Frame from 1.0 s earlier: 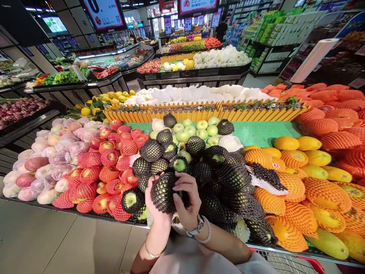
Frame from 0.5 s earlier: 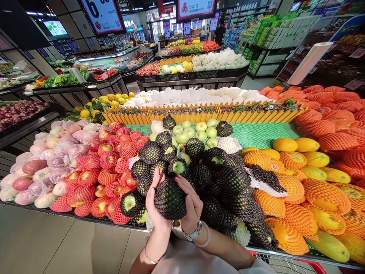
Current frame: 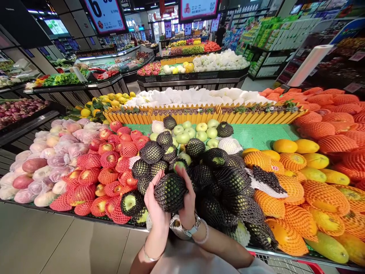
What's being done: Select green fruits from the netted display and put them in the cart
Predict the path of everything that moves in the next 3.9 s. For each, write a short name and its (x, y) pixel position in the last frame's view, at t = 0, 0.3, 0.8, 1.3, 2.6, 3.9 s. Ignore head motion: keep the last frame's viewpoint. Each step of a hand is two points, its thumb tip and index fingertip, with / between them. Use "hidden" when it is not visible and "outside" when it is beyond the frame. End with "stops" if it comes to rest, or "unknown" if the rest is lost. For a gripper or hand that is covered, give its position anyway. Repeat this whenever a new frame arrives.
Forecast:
green apple in black foam net: (170, 193) (174, 194) (188, 177) (193, 187) (243, 148) (243, 148)
black foam net sleeve: (266, 179) (266, 179) (266, 179) (266, 179) (266, 179) (183, 204)
left hand: (151, 181)/(158, 173) (156, 180)/(155, 171) (178, 200)/(162, 161) (189, 202)/(172, 165) (159, 190)/(159, 179) (174, 196)/(174, 199)
right hand: (189, 191)/(179, 170) (191, 185)/(176, 174) (196, 166)/(185, 160) (198, 194)/(190, 167) (246, 141)/(249, 137) (198, 206)/(186, 196)

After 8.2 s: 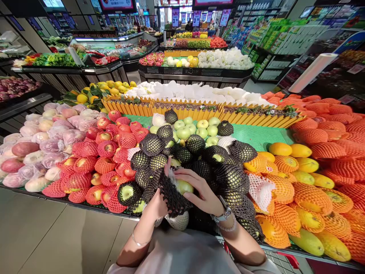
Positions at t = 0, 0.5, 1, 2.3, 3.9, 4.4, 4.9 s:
black foam net sleeve: (172, 196) (173, 189) (177, 183) (179, 182) (170, 194) (170, 185) (175, 165)
green apple: (182, 185) (177, 177) (178, 179) (179, 179) (171, 191) (170, 184) (175, 164)
right hand: (183, 194)/(172, 180) (184, 188)/(186, 183) (190, 176)/(192, 177) (188, 182)/(188, 162) (169, 190)/(159, 175) (178, 192)/(172, 166) (185, 192)/(179, 160)

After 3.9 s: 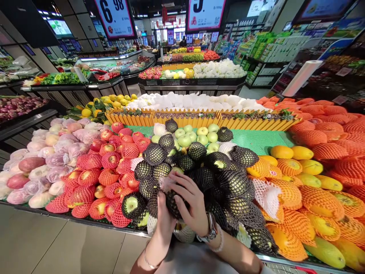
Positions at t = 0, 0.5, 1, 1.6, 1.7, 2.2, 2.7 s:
black foam net sleeve: (176, 203) (175, 194) (179, 173) (181, 156) (183, 158) (182, 160) (180, 162)
green apple: (176, 200) (175, 192) (179, 172) (181, 156) (183, 158) (182, 160) (180, 162)
white foam net sleeve: (267, 197) (267, 197) (267, 197) (267, 197) (267, 197) (269, 193) (289, 185)
right hand: (175, 199)/(164, 184) (184, 201)/(176, 175) (191, 200)/(183, 168) (352, 221)/(346, 214) outside (272, 194)/(272, 182) (293, 201)/(309, 199)

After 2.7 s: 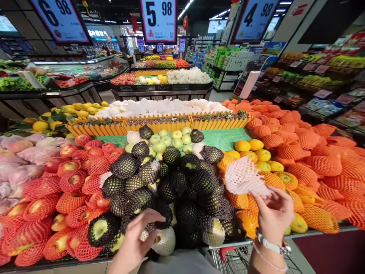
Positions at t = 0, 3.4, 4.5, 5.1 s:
white foam net sleeve: (244, 177) (136, 203) (163, 197) (145, 209)
yellowish-green apple: (177, 135) (172, 126) (176, 194) (160, 200)
left hand: (153, 224)/(162, 218) (129, 202)/(130, 185) (159, 210)/(159, 215) unknown
right hand: (247, 191)/(258, 186) (167, 123)/(171, 124) (175, 178)/(168, 180) (166, 183)/(151, 193)

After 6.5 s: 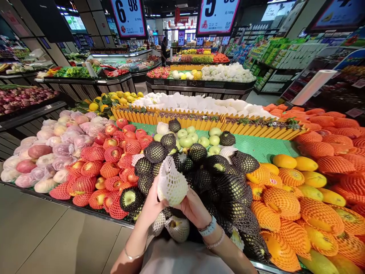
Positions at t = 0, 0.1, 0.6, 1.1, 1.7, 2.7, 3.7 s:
white foam net sleeve: (171, 183) (171, 183) (171, 179) (178, 178) (157, 182) (186, 181) (183, 180)
yellowish-green apple: (175, 189) (174, 189) (175, 187) (181, 181) (158, 185) (187, 182) (183, 181)
left hand: (166, 202)/(165, 171) (164, 203)/(163, 172) (158, 193)/(160, 188) (173, 196)/(171, 196) (160, 191)/(143, 192) (161, 196)/(159, 166) unknown
right hand: (182, 186)/(175, 181) (183, 186)/(177, 179) (184, 185)/(177, 179) (192, 185)/(185, 178) (179, 187)/(174, 181) (193, 181)/(193, 166) (200, 184)/(197, 167)

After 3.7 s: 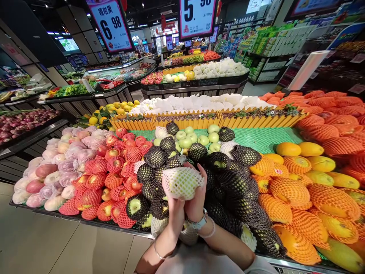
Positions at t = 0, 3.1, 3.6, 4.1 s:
white foam net sleeve: (182, 183) (165, 192) (170, 191) (174, 193)
yellowish-green apple: (183, 183) (166, 192) (171, 191) (174, 193)
right hand: (199, 184)/(196, 167) (167, 195)/(155, 179) (191, 201)/(178, 167) (182, 201)/(174, 177)

